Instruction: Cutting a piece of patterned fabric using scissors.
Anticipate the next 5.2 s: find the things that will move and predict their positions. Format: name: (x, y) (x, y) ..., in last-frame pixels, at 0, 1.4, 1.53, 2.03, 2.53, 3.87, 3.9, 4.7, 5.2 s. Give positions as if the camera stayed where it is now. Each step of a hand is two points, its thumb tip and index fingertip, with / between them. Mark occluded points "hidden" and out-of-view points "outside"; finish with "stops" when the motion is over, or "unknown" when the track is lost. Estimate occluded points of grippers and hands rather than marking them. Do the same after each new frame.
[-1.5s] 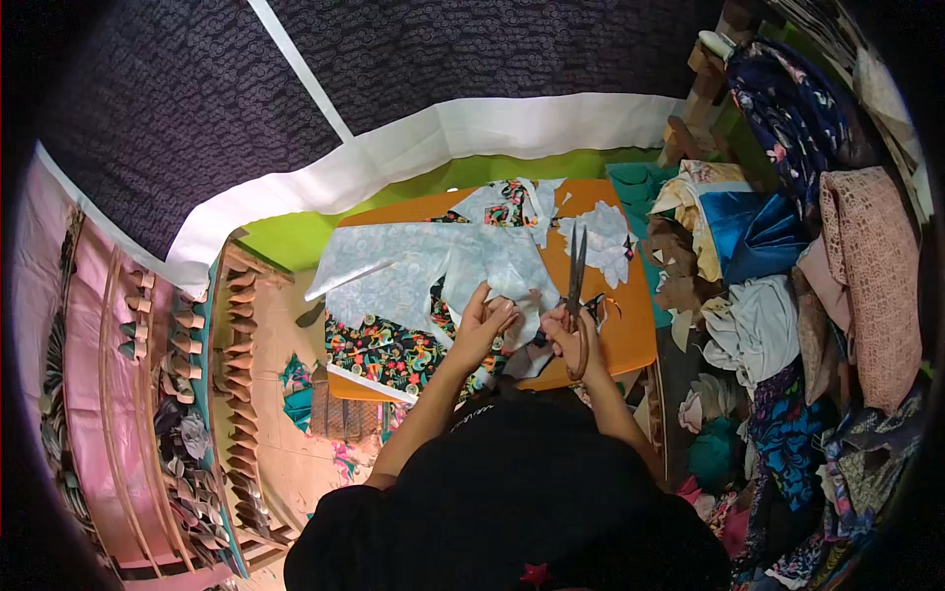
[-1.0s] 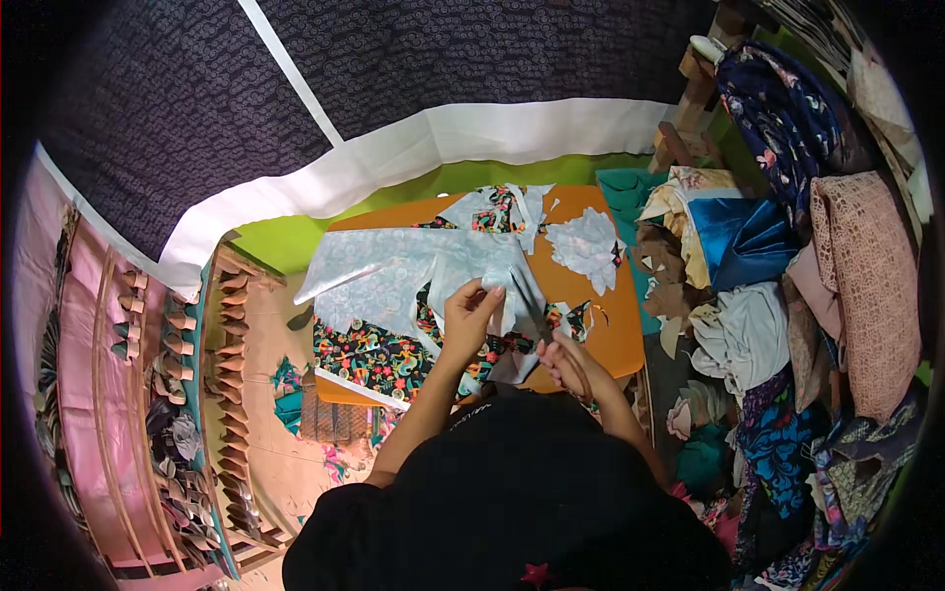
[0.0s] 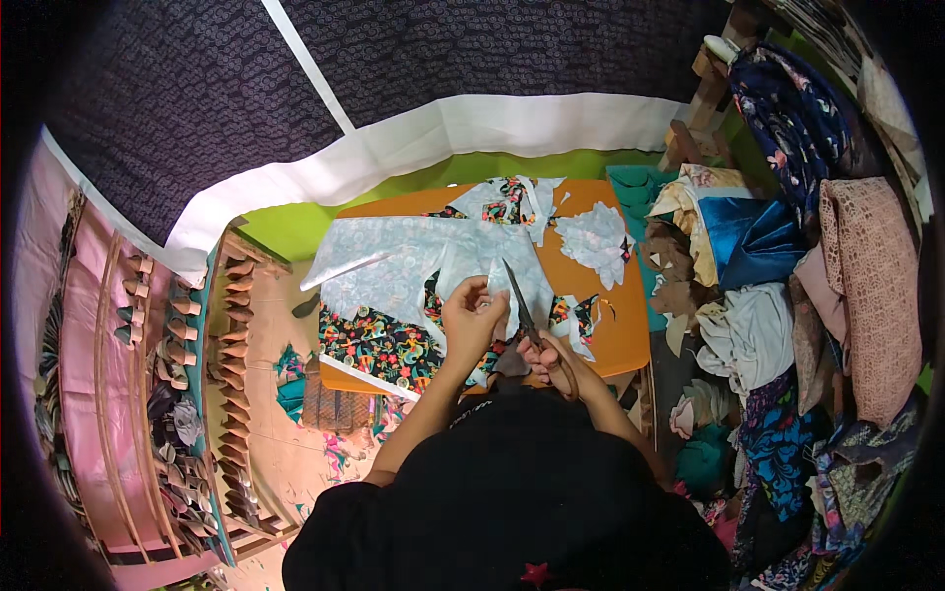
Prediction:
left hand: (506, 294)/(497, 285) (496, 295)/(489, 285) (498, 296)/(492, 289) (495, 295)/(499, 270) (488, 299)/(492, 271) (490, 302)/(483, 272) (491, 303)/(483, 273) (497, 308)/(487, 272) (496, 316)/(493, 278)
right hand: (543, 349)/(526, 350) (527, 342)/(522, 350) (530, 332)/(522, 350) (528, 347)/(520, 360) (527, 344)/(518, 363) (535, 355)/(517, 359) (535, 354)/(518, 359) (526, 351)/(525, 361) (527, 353)/(524, 359)

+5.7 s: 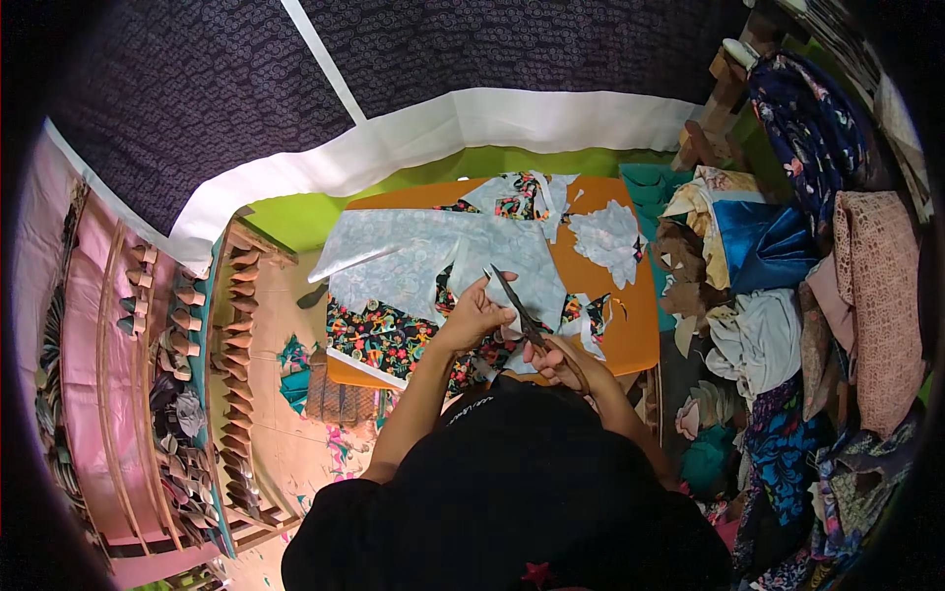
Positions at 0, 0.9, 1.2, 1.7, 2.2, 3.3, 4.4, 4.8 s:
large metal scissors: (529, 325) (527, 327) (527, 325) (526, 325) (526, 325) (527, 323) (598, 281) (649, 265)
large floral fabric with pale reverse side: (436, 285) (436, 285) (436, 284) (435, 285) (436, 286) (435, 285) (454, 278) (454, 278)
small pale fabric cutout: hidden hidden hidden hidden hidden (498, 312) (549, 273) (590, 237)
left hand: (514, 314)/(512, 278) (505, 315)/(508, 278) (508, 314)/(509, 277) (514, 318)/(512, 278) (516, 326)/(518, 286) (507, 298)/(509, 287) (546, 260)/(543, 251) (582, 237)/(582, 230)
right hand: (536, 360)/(533, 358) (550, 362)/(530, 361) (553, 357)/(530, 361) (532, 358)/(531, 363) (535, 357)/(532, 361) (540, 349)/(529, 355) (561, 308)/(576, 304) (604, 278)/(617, 277)

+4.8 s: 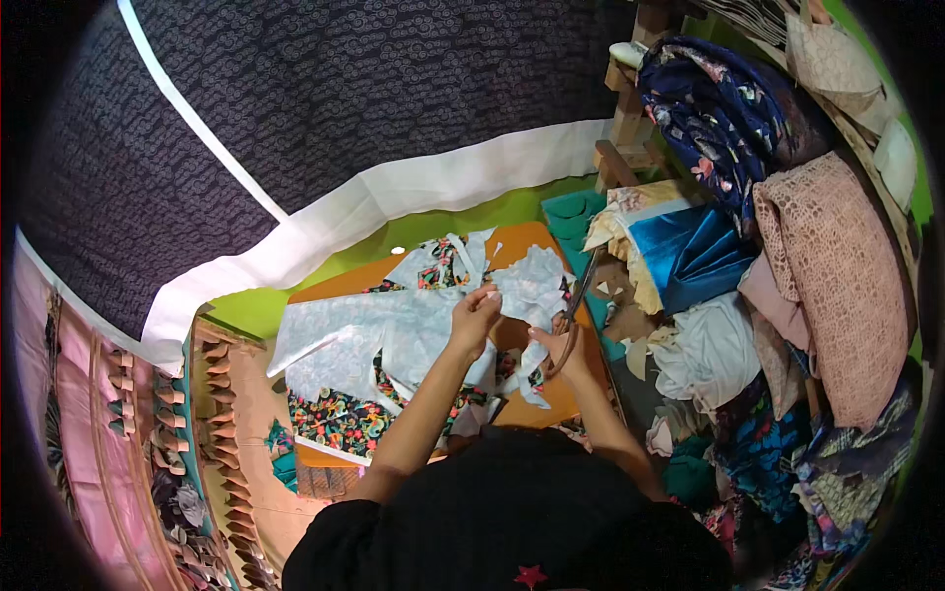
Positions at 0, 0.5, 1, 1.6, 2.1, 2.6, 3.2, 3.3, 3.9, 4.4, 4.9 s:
large metal scissors: (574, 307) (564, 276) (510, 382) (479, 385) (448, 372) (493, 382) (405, 412) (403, 413) (430, 413) (499, 423) (425, 373)
large floral fabric with pale reverse side: (387, 358) (387, 358) (379, 369) (371, 368) (364, 372) (374, 365) (368, 369) (363, 371) (366, 378) stops
left hand: (497, 298)/(498, 290) (495, 303)/(481, 295) (434, 392)/(432, 388) (399, 394)/(394, 392) (408, 384)/(410, 370) (375, 376)/(376, 367) (398, 383)/(395, 381) (392, 382)/(395, 388) (379, 429)/(383, 427) (399, 468)/(400, 466) (399, 473)/(398, 474)
right hand: (530, 331)/(545, 326) (551, 284)/(564, 284) (510, 392)/(533, 383) (466, 396)/(479, 398) (427, 387)/(439, 385) (479, 406)/(515, 390) (420, 432)/(422, 387) (414, 435)/(416, 387) (424, 444)/(449, 405) (492, 443)/(502, 433) (426, 391)/(432, 377)

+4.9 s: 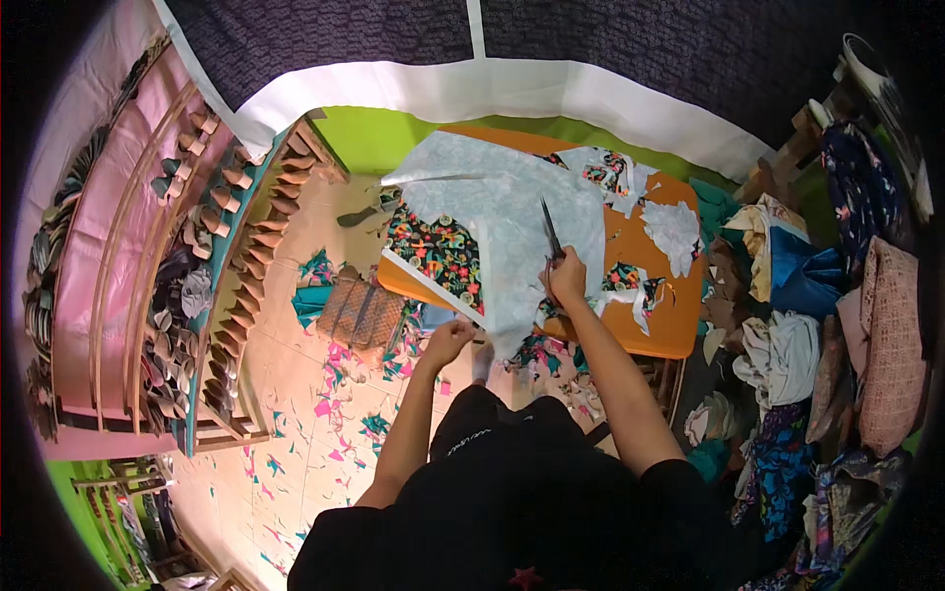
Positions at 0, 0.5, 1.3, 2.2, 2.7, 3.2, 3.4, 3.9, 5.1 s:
large metal scissors: (555, 248) (603, 265) (563, 292) (620, 320) (527, 224) (618, 209) (654, 208) (575, 234) (618, 220)
large floral fabric with pale reverse side: (492, 229) (488, 224) (486, 216) (498, 227) (481, 218) (490, 219) (496, 221) (480, 221) (472, 223)
left hand: (474, 334)/(469, 335) (494, 224)/(501, 233) (511, 314)/(510, 304) (470, 300)/(477, 290) (503, 311)/(505, 286) (472, 262)/(475, 242) (466, 259)/(465, 248) (466, 289)/(468, 281) (460, 312)/(460, 299)
right hand: (548, 265)/(558, 255) (587, 278)/(599, 274) (541, 286)/(550, 298) (586, 322)/(603, 329) (508, 249)/(530, 233) (592, 220)/(613, 214) (628, 191)/(647, 203) (545, 243)/(567, 238) (599, 214)/(612, 212)

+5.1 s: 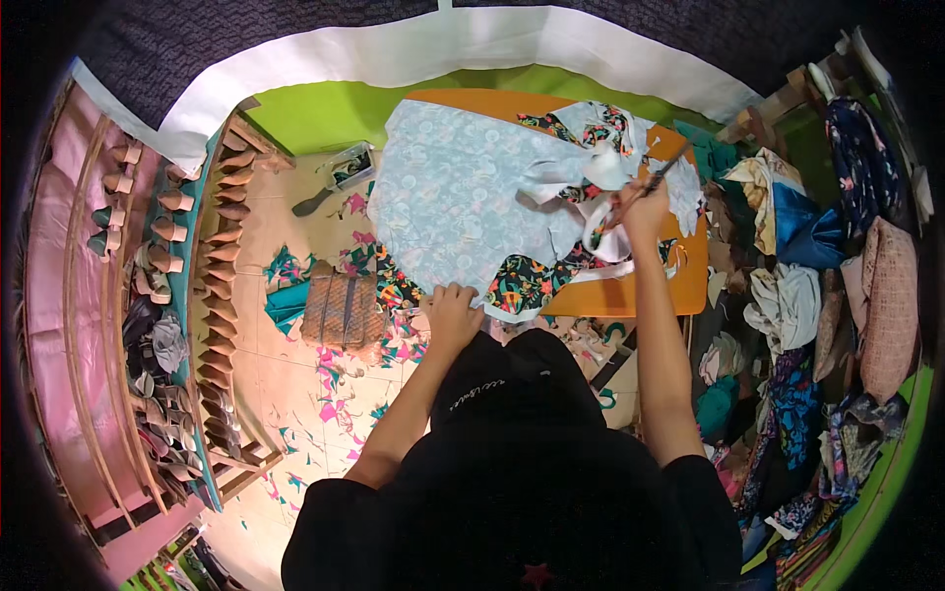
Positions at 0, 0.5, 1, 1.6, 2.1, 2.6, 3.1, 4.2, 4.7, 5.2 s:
large metal scissors: (644, 192) (754, 229) (655, 144) (670, 111) (658, 271) (561, 196) (667, 192) (608, 248) (599, 241) (670, 331)
large floral fabric with pale reverse side: (480, 207) (510, 204) (508, 210) (517, 213) (523, 214) (509, 215) (508, 220) (539, 238) (542, 236) (561, 244)
left hand: (479, 306)/(477, 292) (524, 276)/(525, 274) (535, 288)/(526, 271) (536, 277)/(544, 259) (500, 269)/(502, 272) (537, 300)/(539, 298) (513, 300)/(538, 307) (538, 334)/(524, 329) (595, 333)/(587, 329) (609, 337)/(601, 335)
right hand: (623, 186)/(635, 182) (723, 205)/(739, 215) (625, 157)/(639, 147) (649, 131)/(659, 122) (662, 293)/(660, 275) (559, 228)/(569, 197) (648, 216)/(653, 197) (605, 274)/(599, 256) (594, 260)/(592, 247) (663, 345)/(663, 331)

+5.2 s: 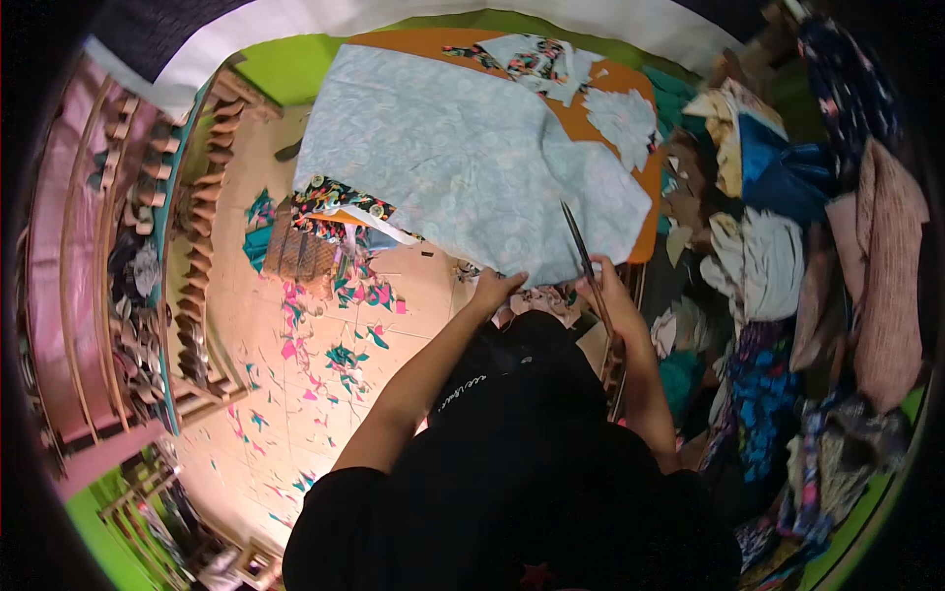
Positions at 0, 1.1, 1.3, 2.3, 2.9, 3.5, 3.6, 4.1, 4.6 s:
large metal scissors: (588, 267) (528, 303) (527, 305) (528, 305) (526, 304) (526, 299) (528, 299) (530, 295) (535, 292)
large floral fabric with pale reverse side: (465, 163) (488, 175) (485, 174) (488, 175) stops
left hand: (526, 273)/(521, 272) (522, 280)/(505, 288) (521, 286)/(502, 290) (523, 288)/(504, 291) (518, 289)/(504, 288) (518, 293)/(504, 293) (521, 295)/(507, 295) stops
right hand: (576, 282)/(582, 267) (533, 309)/(506, 314) (533, 310)/(504, 317) (531, 312)/(509, 322) (532, 310)/(506, 318) (530, 303)/(510, 313) (529, 301)/(510, 313) (534, 298)/(515, 309) (540, 293)/(519, 309)

